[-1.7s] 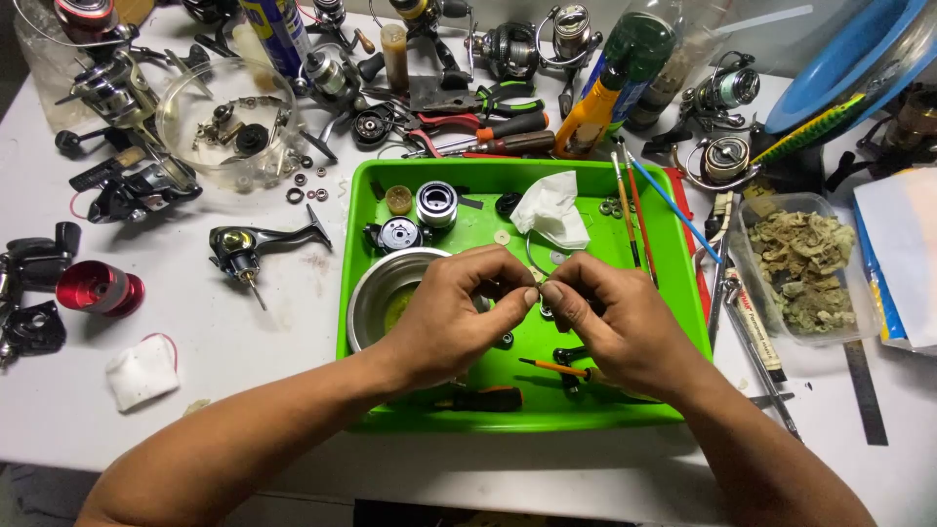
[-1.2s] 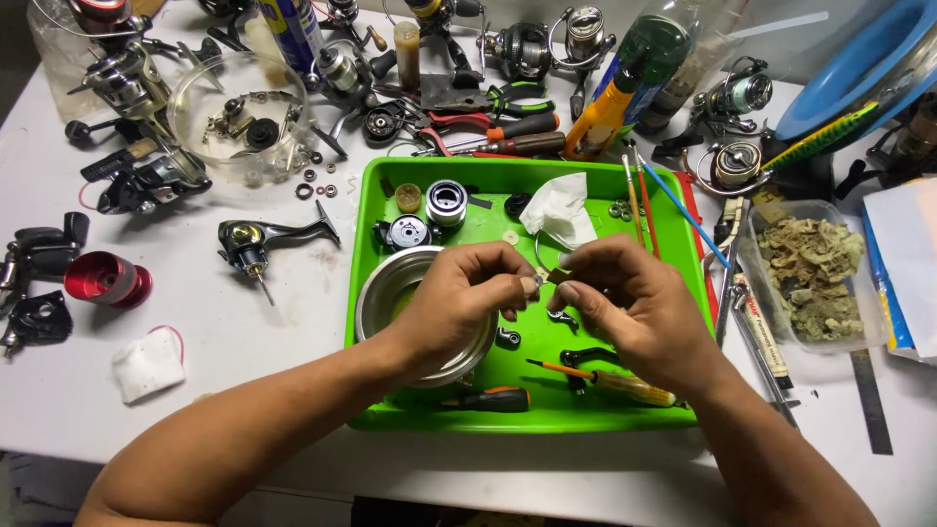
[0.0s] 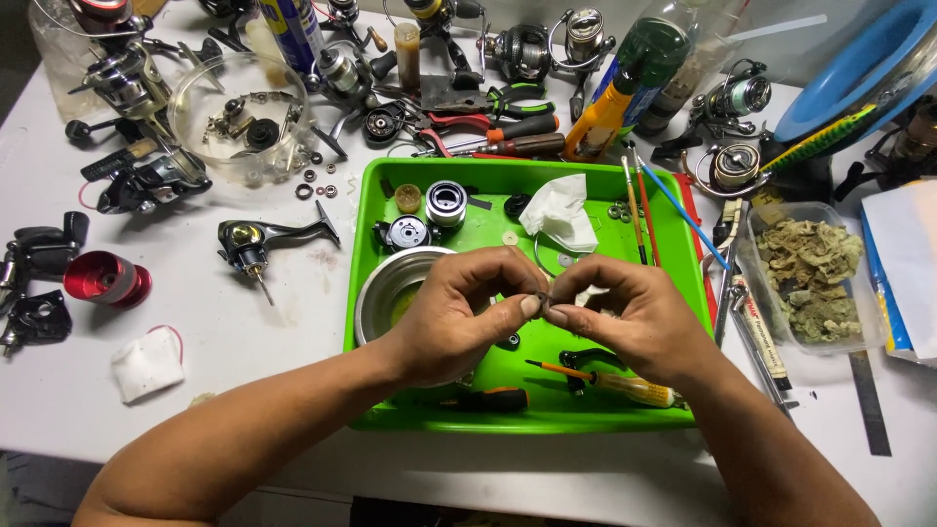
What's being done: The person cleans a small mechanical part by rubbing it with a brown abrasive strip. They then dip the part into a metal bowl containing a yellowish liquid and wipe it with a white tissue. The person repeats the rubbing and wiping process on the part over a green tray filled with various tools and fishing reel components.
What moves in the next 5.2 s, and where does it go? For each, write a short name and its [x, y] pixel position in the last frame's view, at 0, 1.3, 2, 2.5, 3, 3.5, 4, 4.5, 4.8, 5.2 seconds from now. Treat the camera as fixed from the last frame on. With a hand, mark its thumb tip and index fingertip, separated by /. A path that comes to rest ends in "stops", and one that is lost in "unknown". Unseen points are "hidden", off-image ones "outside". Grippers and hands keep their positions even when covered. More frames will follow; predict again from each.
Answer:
brown abrasive strip: [548, 300] [562, 265] [561, 264] [554, 264] [548, 266] [545, 272] [557, 259] [559, 245] stops
small metal reel part: [542, 302] [542, 294] [536, 283] [538, 292] [537, 292] [536, 299] [547, 295] [550, 269] stops
left hand: [541, 303]/[542, 309] [539, 296]/[541, 302] [529, 289]/[531, 295] [538, 289]/[537, 297] [535, 293]/[533, 303] [533, 295]/[529, 310] [543, 292]/[541, 305] [553, 267]/[542, 279] stops
right hand: [552, 316]/[547, 296] [550, 288]/[549, 285] [554, 285]/[557, 288] [549, 288]/[548, 294] [544, 289]/[545, 294] [544, 297]/[546, 305] [555, 287]/[558, 287] [558, 268]/[562, 273] stops

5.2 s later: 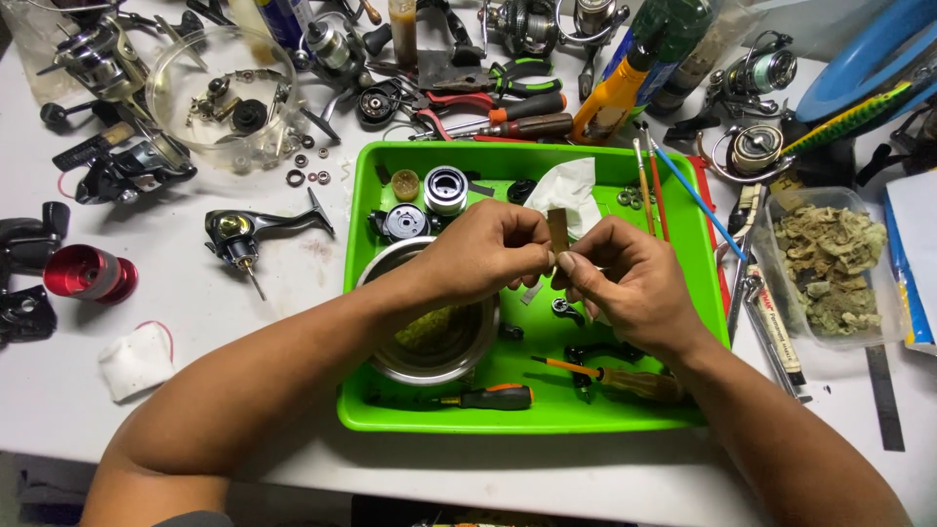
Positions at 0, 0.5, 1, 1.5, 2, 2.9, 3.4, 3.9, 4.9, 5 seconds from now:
brown abrasive strip: [558, 234] [564, 235] [563, 234] [576, 225] [567, 232] stops

